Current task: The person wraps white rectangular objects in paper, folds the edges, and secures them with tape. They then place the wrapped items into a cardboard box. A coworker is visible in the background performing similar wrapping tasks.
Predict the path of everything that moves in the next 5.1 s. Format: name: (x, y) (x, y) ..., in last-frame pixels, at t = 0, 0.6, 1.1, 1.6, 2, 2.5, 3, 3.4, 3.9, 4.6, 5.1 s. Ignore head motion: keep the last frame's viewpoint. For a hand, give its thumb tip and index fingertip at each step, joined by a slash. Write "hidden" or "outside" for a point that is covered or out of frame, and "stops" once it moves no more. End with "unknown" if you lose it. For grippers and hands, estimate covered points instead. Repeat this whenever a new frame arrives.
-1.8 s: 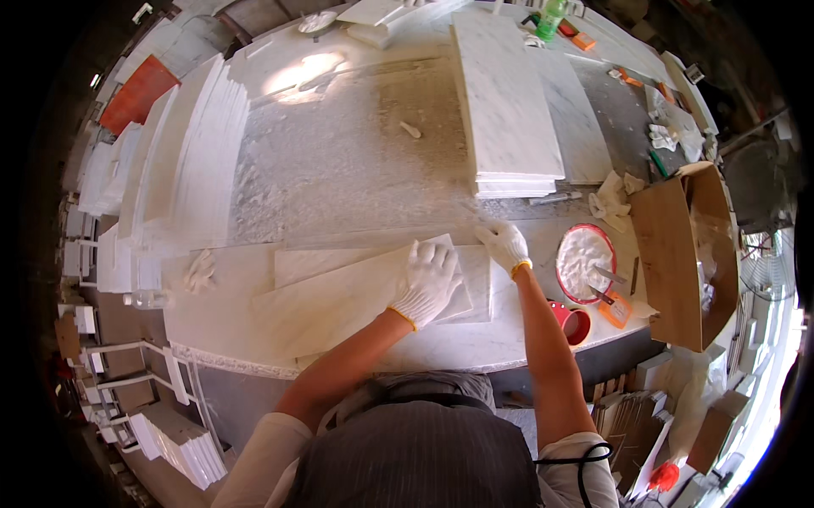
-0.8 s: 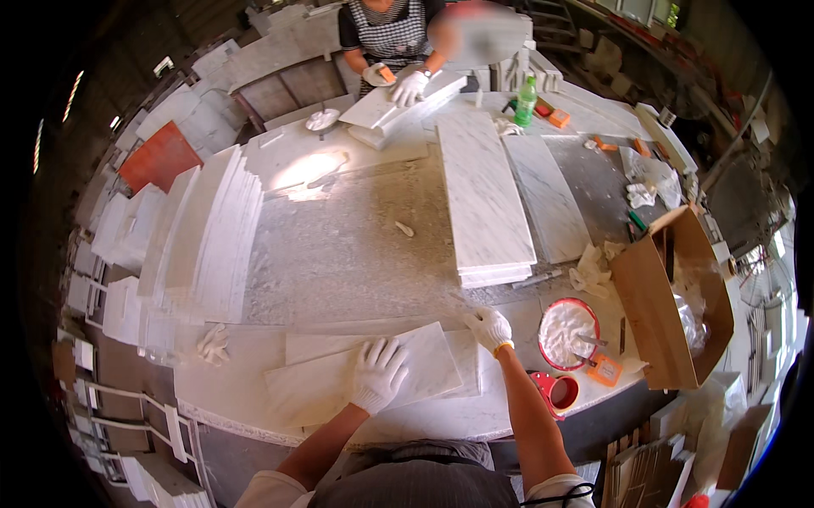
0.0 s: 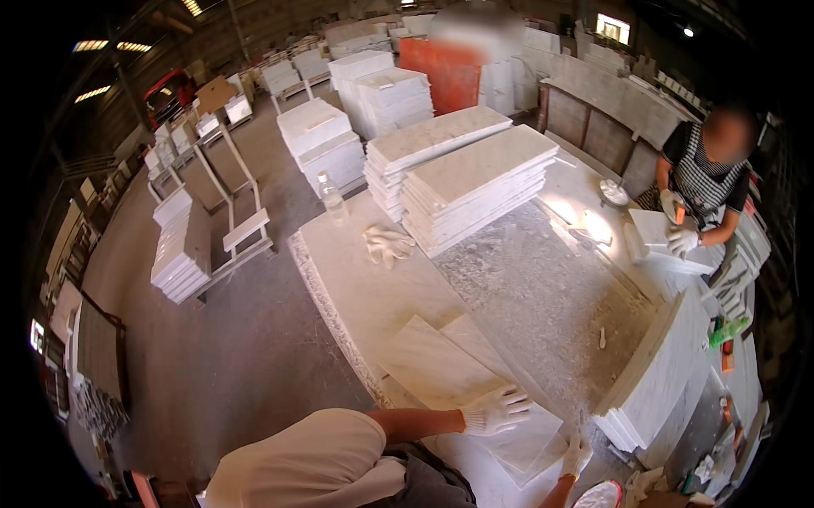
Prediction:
left hand: (515, 427)/(527, 413) (518, 426)/(526, 414) (509, 424)/(522, 414) (504, 419)/(517, 410) (506, 420)/(518, 410) (525, 445)/(541, 432) (506, 445)/(521, 438) (504, 442)/(518, 437) (503, 440)/(517, 435) (507, 441)/(521, 435) (511, 438)/(522, 433)
right hand: (576, 432)/(571, 438) (580, 435)/(575, 443) (570, 432)/(566, 438) (567, 428)/(564, 433) (569, 428)/(564, 434) (569, 427)/(564, 432) (566, 426)/(563, 430) (566, 425)/(562, 430) (566, 425)/(562, 428) (569, 426)/(563, 432) (588, 440)/(591, 438)

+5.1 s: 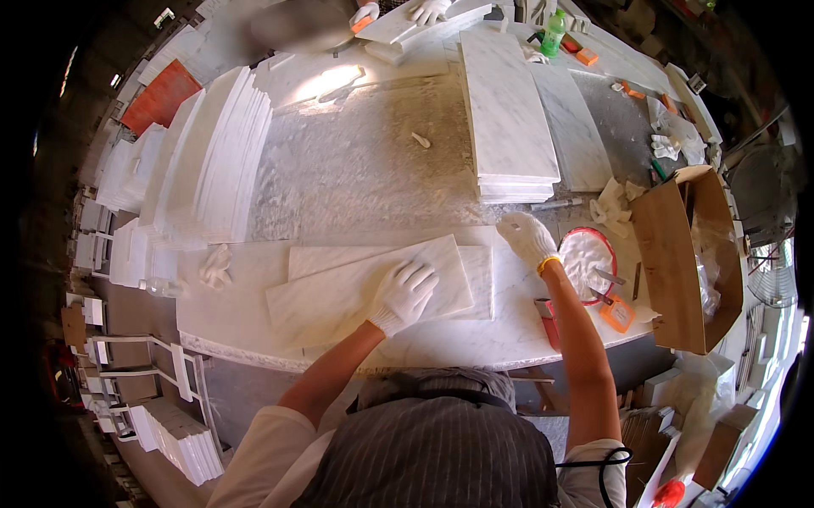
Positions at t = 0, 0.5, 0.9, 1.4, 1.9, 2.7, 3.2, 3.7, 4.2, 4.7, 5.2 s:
brown cardboard piece: (571, 47) (571, 47) (571, 47) (571, 47) (571, 47) (571, 47) (571, 47) (571, 47) (571, 47) (571, 47) (531, 34)
left hand: (432, 292)/(436, 279) (439, 291)/(444, 278) (431, 290)/(437, 277) (434, 291)/(439, 277) (434, 291)/(440, 278) (442, 263)/(439, 249) (443, 267)/(441, 252) (447, 265)/(443, 248) stops
right hand: (502, 226)/(507, 221) (670, 78)/(653, 52) (458, 365)/(439, 344) (403, 481)/(387, 462) (610, 244)/(606, 220) (575, 92)/(582, 77) (579, 85)/(582, 71) (556, 130)/(561, 117) (556, 129)/(561, 117) (590, 90)/(611, 100) (564, 28)/(571, 35)

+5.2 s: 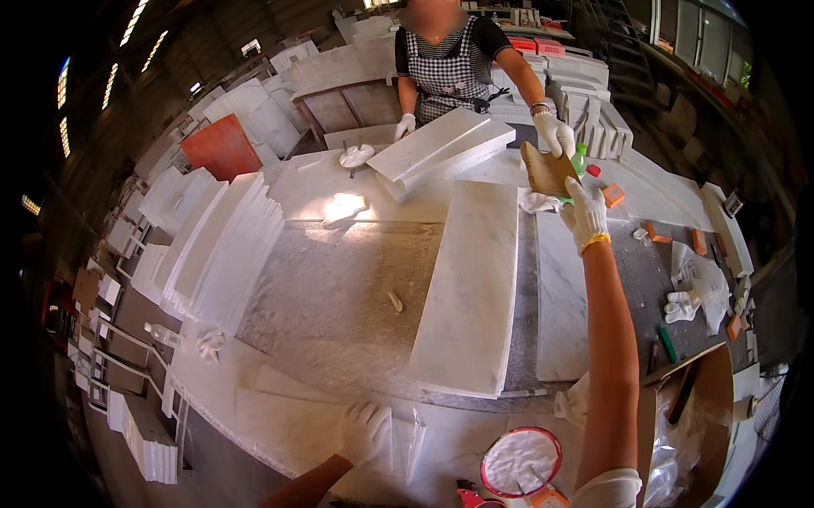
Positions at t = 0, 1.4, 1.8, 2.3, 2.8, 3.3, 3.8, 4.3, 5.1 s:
brown cardboard piece: (548, 173) (408, 461) (412, 450) (409, 454) (406, 459) (399, 466) (401, 468) (403, 460) (429, 479)
left hand: (388, 423)/(388, 411) (364, 437)/(371, 426) stops
right hand: (570, 181)/(583, 184) (392, 430)/(396, 425) (394, 414)/(401, 412) (390, 417)/(398, 413) (390, 419)/(397, 414) (408, 453)/(400, 431) (408, 450)/(396, 429) (408, 439)/(398, 419) (449, 478)/(453, 462)

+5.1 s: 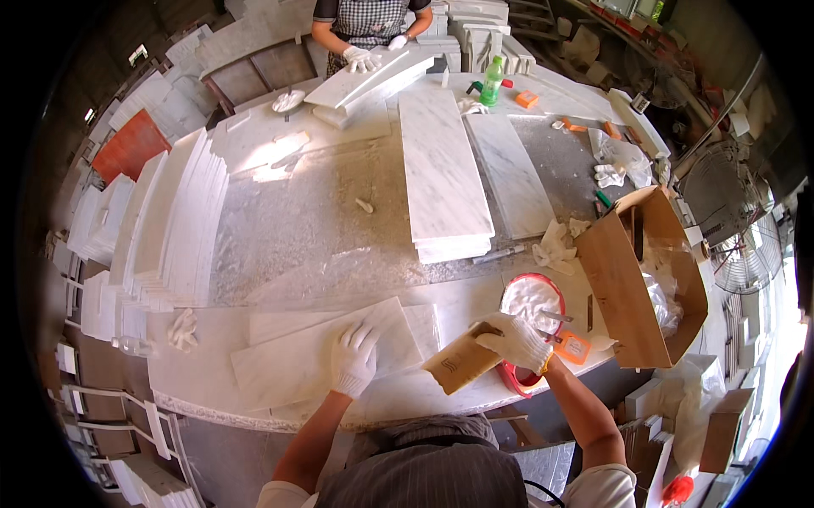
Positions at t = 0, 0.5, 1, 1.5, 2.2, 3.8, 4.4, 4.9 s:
brown cardboard piece: (463, 358) (581, 238) (565, 169) (561, 167) (578, 178) (560, 165) stops
left hand: (376, 347)/(380, 334) (398, 311)/(397, 300) (392, 310)/(389, 298) (387, 316)/(385, 304) (377, 322)/(377, 311) (387, 319)/(386, 300) (394, 309)/(391, 297) (378, 346)/(377, 330)
right hand: (486, 339)/(481, 325) (609, 243)/(607, 233) (586, 179)/(584, 169) (578, 171)/(579, 163) (591, 191)/(590, 189) (578, 163)/(581, 172) (530, 327)/(521, 318) (401, 362)/(403, 331)

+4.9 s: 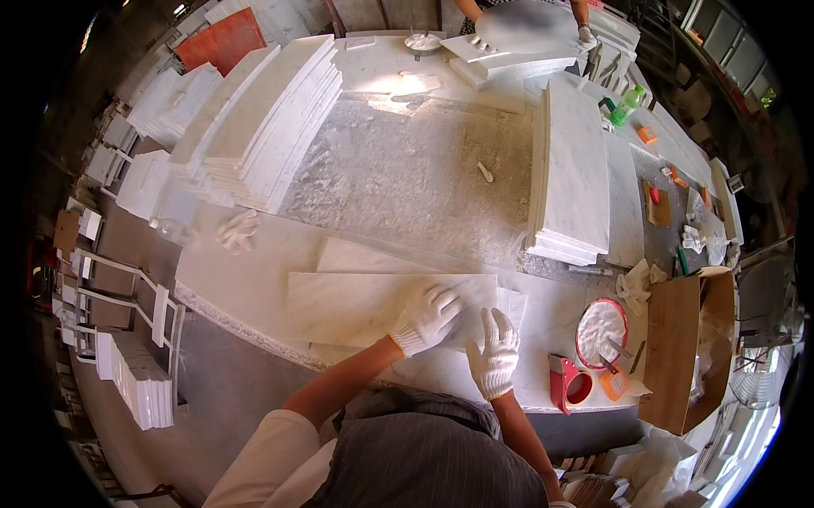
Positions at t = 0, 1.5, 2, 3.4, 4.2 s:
white marble tile: (388, 311) (393, 310) (390, 317) (414, 325) (390, 377)
left hand: (453, 316)/(460, 300) (298, 289)/(301, 286) (291, 302)/(296, 306) (320, 288)/(319, 299) (244, 284)/(259, 290)
right hand: (472, 339)/(490, 310) (487, 321)/(501, 317) (494, 324)/(506, 324) (523, 354)/(527, 353) (595, 413)/(544, 410)

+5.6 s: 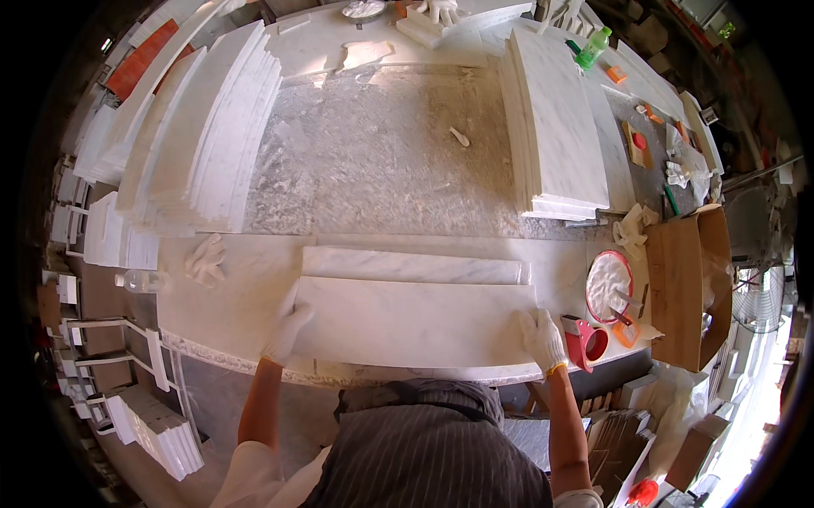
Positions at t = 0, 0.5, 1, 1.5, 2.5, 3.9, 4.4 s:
white marble tile: (416, 323) (419, 302) (417, 291) (418, 295) (420, 290) (440, 292) (440, 292)
left hand: (310, 310)/(305, 283) (317, 281)/(300, 258) (315, 261)/(306, 241) (332, 334)/(309, 288) (332, 322)/(308, 277) (539, 169)/(502, 166) (531, 154)/(491, 160)
right hand: (523, 316)/(533, 317) (523, 303)/(536, 305) (522, 293)/(535, 296) (526, 314)/(543, 295) (531, 254)/(531, 250) (586, 212)/(596, 201) (558, 234)/(578, 212)

